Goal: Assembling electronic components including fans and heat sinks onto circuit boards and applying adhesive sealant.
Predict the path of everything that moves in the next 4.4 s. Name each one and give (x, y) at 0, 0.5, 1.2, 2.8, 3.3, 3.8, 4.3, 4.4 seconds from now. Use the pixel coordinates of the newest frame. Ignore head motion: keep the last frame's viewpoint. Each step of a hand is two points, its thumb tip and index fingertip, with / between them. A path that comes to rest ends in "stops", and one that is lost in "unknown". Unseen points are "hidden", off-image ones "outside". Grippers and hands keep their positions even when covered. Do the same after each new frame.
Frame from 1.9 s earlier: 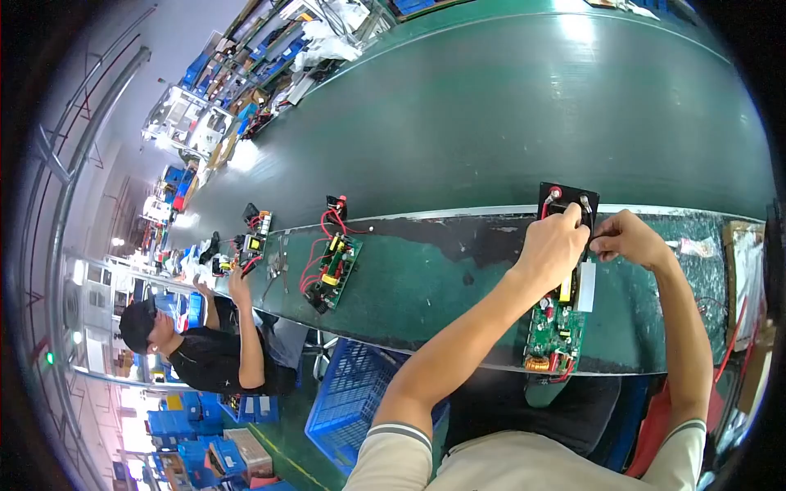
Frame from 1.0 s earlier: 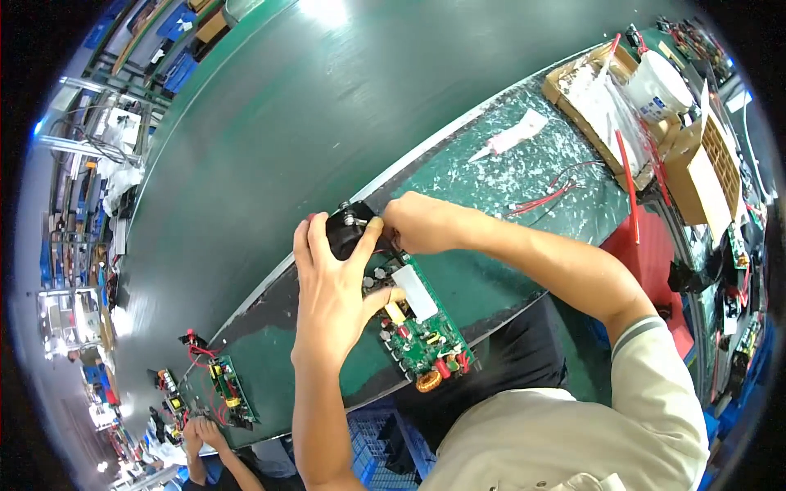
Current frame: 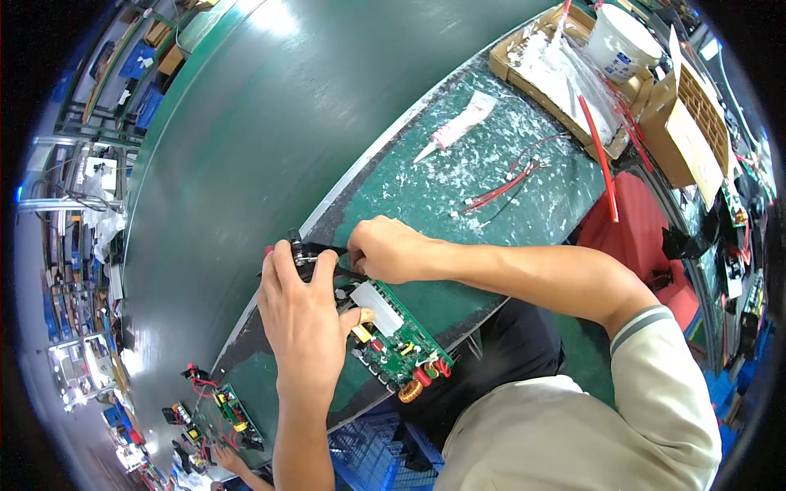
white and pink sealant tube: (459, 125) (459, 125) (459, 125) (459, 125) (459, 125) (453, 124) (422, 182) (414, 219)
left hand: (353, 314)/(329, 259) (353, 310)/(327, 254) (350, 312)/(324, 253) (345, 311)/(323, 253) (342, 307)/(323, 244) (359, 305)/(319, 235) (362, 310)/(340, 237) (359, 313)/(339, 249)
right hand: (368, 262)/(361, 262) (364, 262)/(363, 260) (362, 265)/(356, 261) (359, 268)/(354, 260) (352, 269)/(344, 258) (461, 104)/(471, 102) (434, 155)/(414, 161) (420, 209)/(408, 206)

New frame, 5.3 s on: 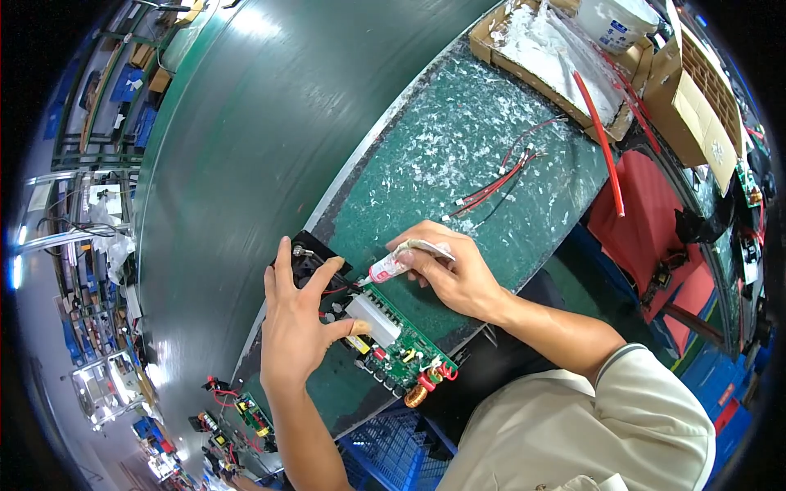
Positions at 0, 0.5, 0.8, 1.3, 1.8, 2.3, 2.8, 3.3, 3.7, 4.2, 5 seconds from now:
green circuit board with fan and heat sink: (383, 340) (382, 340) (383, 338) (382, 341) (382, 341) (385, 340) (385, 340) (385, 338) (385, 340) (382, 347) (375, 356)
white and pink sealant tube: (399, 261) (409, 249) (444, 214) (441, 218) (430, 228) (405, 266) (393, 275) (394, 274) (403, 260) (466, 150) (466, 150)
right hand: (404, 257)/(393, 251) (419, 238)/(405, 237) (460, 203)/(441, 199) (454, 209)/(436, 203) (446, 212)/(427, 209) (421, 257)/(406, 250) (406, 276)/(389, 263) (410, 271)/(388, 260) (420, 248)/(405, 235) (489, 259)/(483, 221) (487, 358)/(485, 348)

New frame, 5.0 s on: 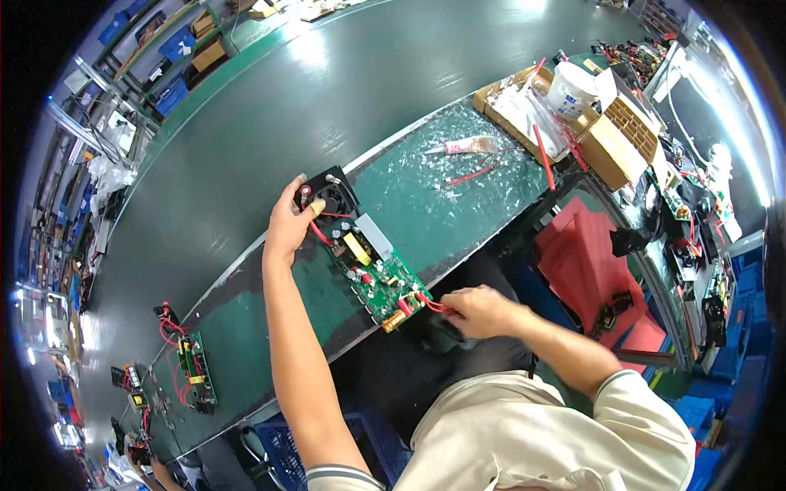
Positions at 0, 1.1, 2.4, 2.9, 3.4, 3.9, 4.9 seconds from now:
green circuit board with fan and heat sink: (372, 264) (334, 244) (334, 244) (334, 244) (334, 244) (333, 256) (345, 269)
black vented socket panel: (445, 329) (381, 152) stops
red and black connector wire: (473, 174) (472, 176) (439, 209) (436, 209) (391, 214) (344, 236) (327, 241)
left hand: (322, 199)/(303, 176) (399, 289)/(390, 262) (412, 226)/(398, 209) (406, 241)/(394, 220) (358, 271)/(344, 251) (364, 295)/(343, 257) (360, 288)/(333, 247)
right hand: (455, 317)/(452, 312) (477, 165)/(475, 160) (446, 217)/(436, 220) (423, 219)/(417, 221) (382, 227)/(382, 226) (348, 245)/(346, 235) (343, 252)/(340, 242)

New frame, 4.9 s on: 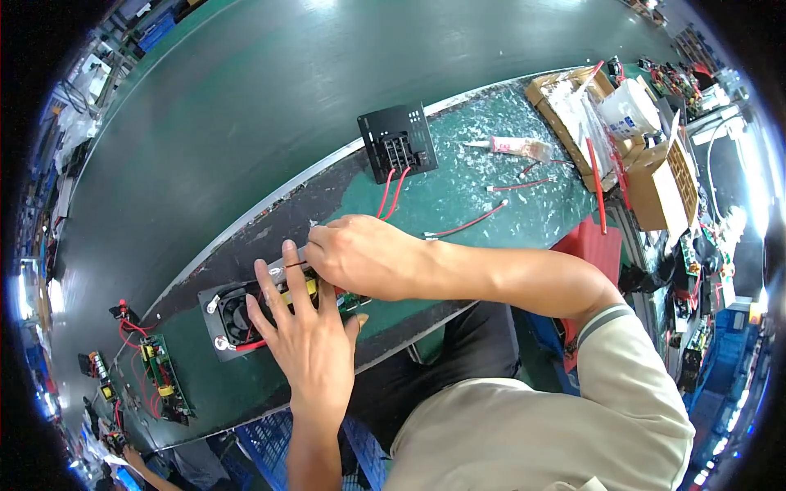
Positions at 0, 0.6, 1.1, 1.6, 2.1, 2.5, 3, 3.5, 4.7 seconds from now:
green circuit board with fan and heat sink: (334, 285) (349, 296) stops
black vented socket panel: (398, 142) (398, 142) (398, 142) (398, 142) (398, 142) (398, 142) (394, 139) (444, 216) (422, 210)
red and black connector wire: (313, 258) (309, 252) (350, 252) (345, 245) (349, 243) (368, 250) (358, 270) (383, 248) (384, 240)
left hand: (355, 319)/(323, 267) (323, 282)/(307, 243) (335, 266)/(334, 251) (340, 257)/(342, 240) (332, 257)/(320, 225) (349, 266)/(352, 249) (359, 287)/(359, 266) (387, 259)/(383, 239) (382, 254)/(386, 236)
right hand: (335, 272)/(332, 260) (320, 259)/(317, 248) (361, 237)/(353, 244) (354, 235)/(352, 250) (360, 233)/(345, 241) (384, 234)/(387, 259) (400, 159)/(412, 147) (440, 211)/(436, 182) (417, 244)/(414, 211)

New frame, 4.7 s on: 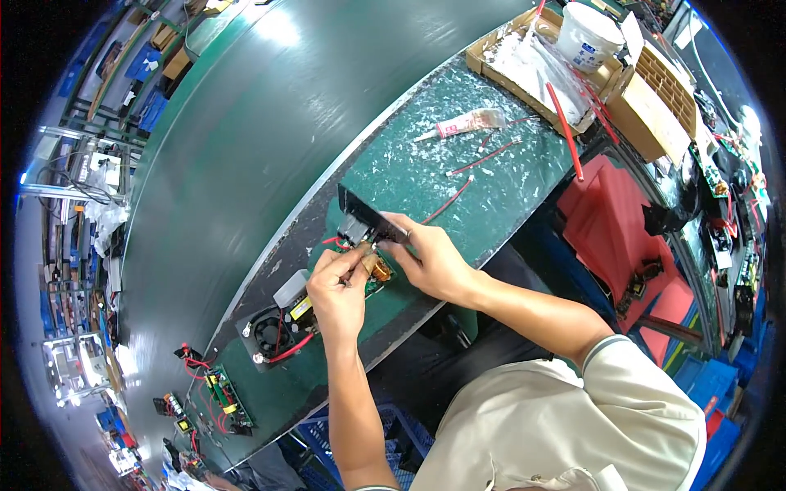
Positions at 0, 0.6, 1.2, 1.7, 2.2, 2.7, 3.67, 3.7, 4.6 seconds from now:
black vented socket panel: (368, 218) (369, 207) (392, 217) (392, 217) (392, 217) (373, 220) (361, 229) (362, 229) (360, 211)
red and black connector wire: (364, 249) (355, 247) (360, 251) (351, 263) (372, 282) (352, 253) (357, 248) (357, 248) (334, 261)
red and black connector wire: (448, 203) (448, 203) (448, 203) (463, 169) (476, 149) stops
left hand: (366, 261)/(364, 246) (358, 260)/(350, 246) (359, 273)/(359, 254) (350, 285)/(352, 265) (362, 297)/(364, 283) (352, 261)/(349, 251) (355, 265)/(352, 251) (355, 265)/(352, 251) (397, 323)/(380, 305)
right hand: (387, 245)/(377, 218) (394, 228)/(424, 227) (426, 256)/(431, 243) (442, 184)/(435, 174) (377, 287)/(383, 295) (385, 249)/(380, 221) (377, 253)/(365, 221) (377, 254)/(365, 221) (398, 218)/(401, 208)

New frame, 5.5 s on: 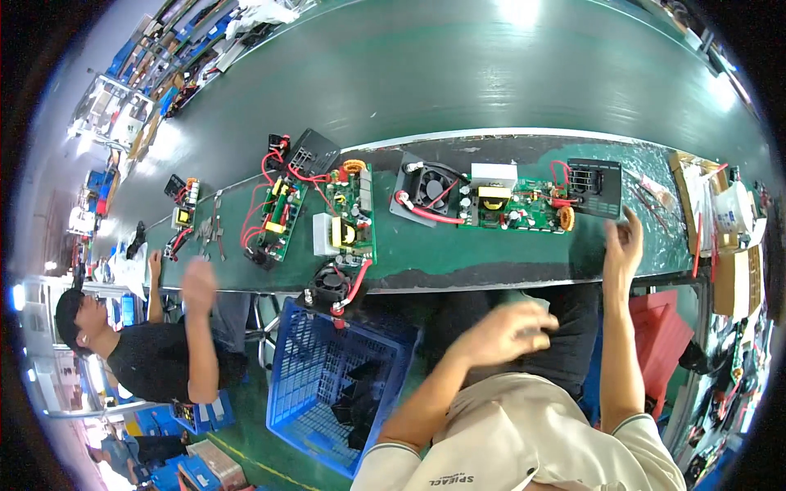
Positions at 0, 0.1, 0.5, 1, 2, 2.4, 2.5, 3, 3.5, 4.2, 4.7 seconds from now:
green circuit board with fan and heat sink: (506, 203) (506, 203) (506, 203) (506, 203) (517, 196) (517, 199) (522, 198) (521, 197) (515, 194) stops
black vented socket panel: (594, 187) (594, 187) (594, 187) (594, 187) (576, 147) stops
long red stick: (698, 245) (698, 245) (698, 245) (698, 245) (698, 245) (698, 245) (698, 245) (698, 245) (698, 245) (698, 245) (718, 232)
left hand: (541, 342)/(551, 325) (515, 286)/(519, 268) (288, 106)/(312, 88) (460, 139)/(449, 108) (514, 226)/(512, 160) (528, 227)/(518, 160) (531, 225)/(519, 160) (539, 223)/(516, 163) (535, 217)/(514, 161) (510, 357)/(517, 328) (510, 376)/(514, 361)
right hand: (615, 224)/(623, 215) (623, 254)/(630, 244) (443, 331)/(417, 315) (539, 312)/(534, 307) (581, 138)/(580, 145) (553, 228)/(563, 180) (551, 228)/(560, 180) (550, 230)/(556, 188) (546, 225)/(553, 190) (705, 266)/(714, 230) (711, 225)/(715, 222)

